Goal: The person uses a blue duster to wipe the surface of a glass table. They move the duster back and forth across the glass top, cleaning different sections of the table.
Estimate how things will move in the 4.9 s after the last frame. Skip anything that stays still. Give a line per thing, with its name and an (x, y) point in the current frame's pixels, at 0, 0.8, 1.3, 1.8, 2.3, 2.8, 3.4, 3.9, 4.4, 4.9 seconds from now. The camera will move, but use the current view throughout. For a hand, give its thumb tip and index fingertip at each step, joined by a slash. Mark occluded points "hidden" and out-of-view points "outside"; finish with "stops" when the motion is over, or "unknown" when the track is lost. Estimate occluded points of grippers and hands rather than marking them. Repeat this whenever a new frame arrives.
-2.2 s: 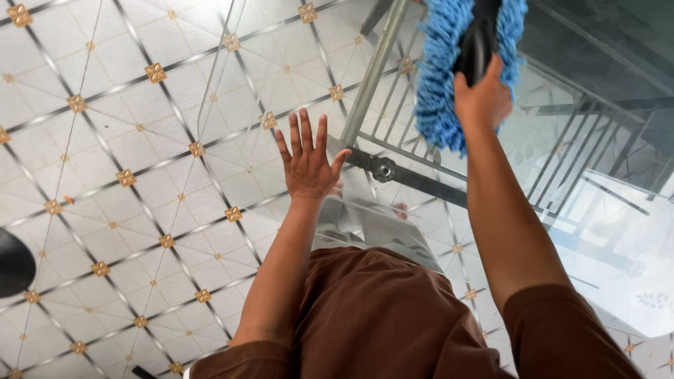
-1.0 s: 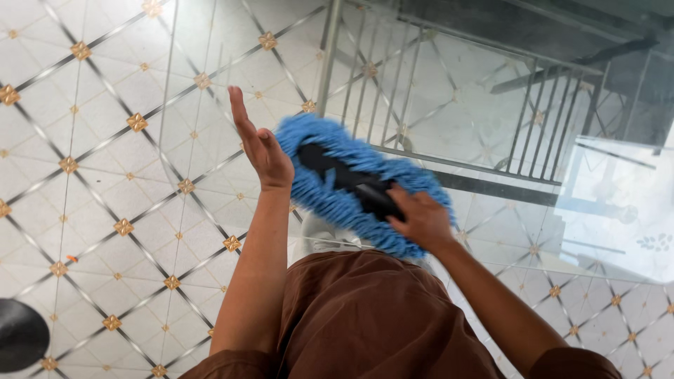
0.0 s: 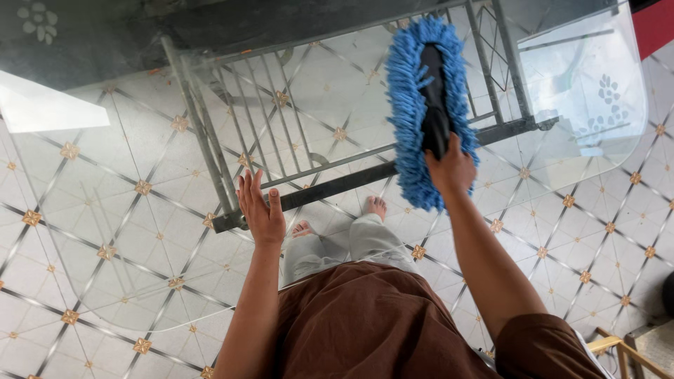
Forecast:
blue fluffy duster with black handle: (433, 111) (437, 138) (535, 159) (439, 154) (608, 125) (579, 47) (487, 106) outside (326, 86) outside
left hand: (273, 190)/(260, 171) (353, 195)/(329, 165) (363, 212)/(340, 165) (348, 202)/(328, 166) (352, 160)/(336, 130) (358, 152)/(344, 121) (349, 148)/(329, 114) (358, 152)/(334, 118) (350, 151)/(323, 116) (240, 145)/(200, 133)
right hand: (426, 157)/(450, 135) (433, 183)/(455, 161) (515, 208)/(551, 190) (452, 194)/(474, 168) (583, 164)/(619, 157) (552, 85)/(589, 78) (484, 152)/(516, 131) outside (358, 123)/(366, 88) (416, 0)/outside

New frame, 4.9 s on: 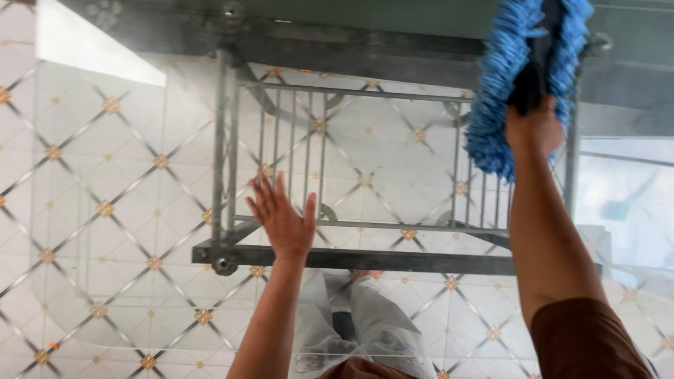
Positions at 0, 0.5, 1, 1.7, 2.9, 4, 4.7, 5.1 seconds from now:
blue fluffy duster with black handle: (532, 68) (324, 176) (401, 48) (240, 156) (315, 161) (332, 192) (318, 267) (431, 211)
left hand: (317, 196)/(281, 174) (216, 204)/(188, 191) (257, 205)/(223, 189) (258, 215)/(221, 186) (167, 301)/(137, 266) (203, 265)/(190, 229) (235, 263)/(227, 226) (310, 267)/(302, 232)
right hand: (504, 109)/(539, 104) (351, 208)/(360, 179) (392, 85)/(424, 69) (277, 181)/(277, 147) (323, 201)/(342, 175) (348, 230)/(364, 201) (341, 293)/(345, 263) (423, 248)/(447, 236)

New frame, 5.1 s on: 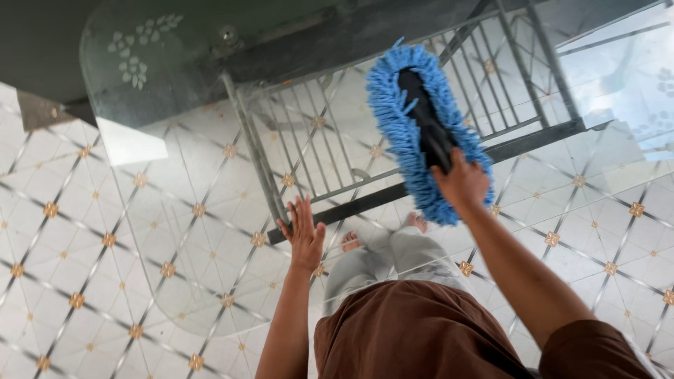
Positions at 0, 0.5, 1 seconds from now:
blue fluffy duster with black handle: (429, 132) (430, 194) (452, 110)
left hand: (321, 225)/(306, 197) (317, 214)/(294, 193) (370, 186)/(339, 167)
right hand: (432, 172)/(454, 151) (450, 225)/(465, 197) (457, 148)/(477, 126)

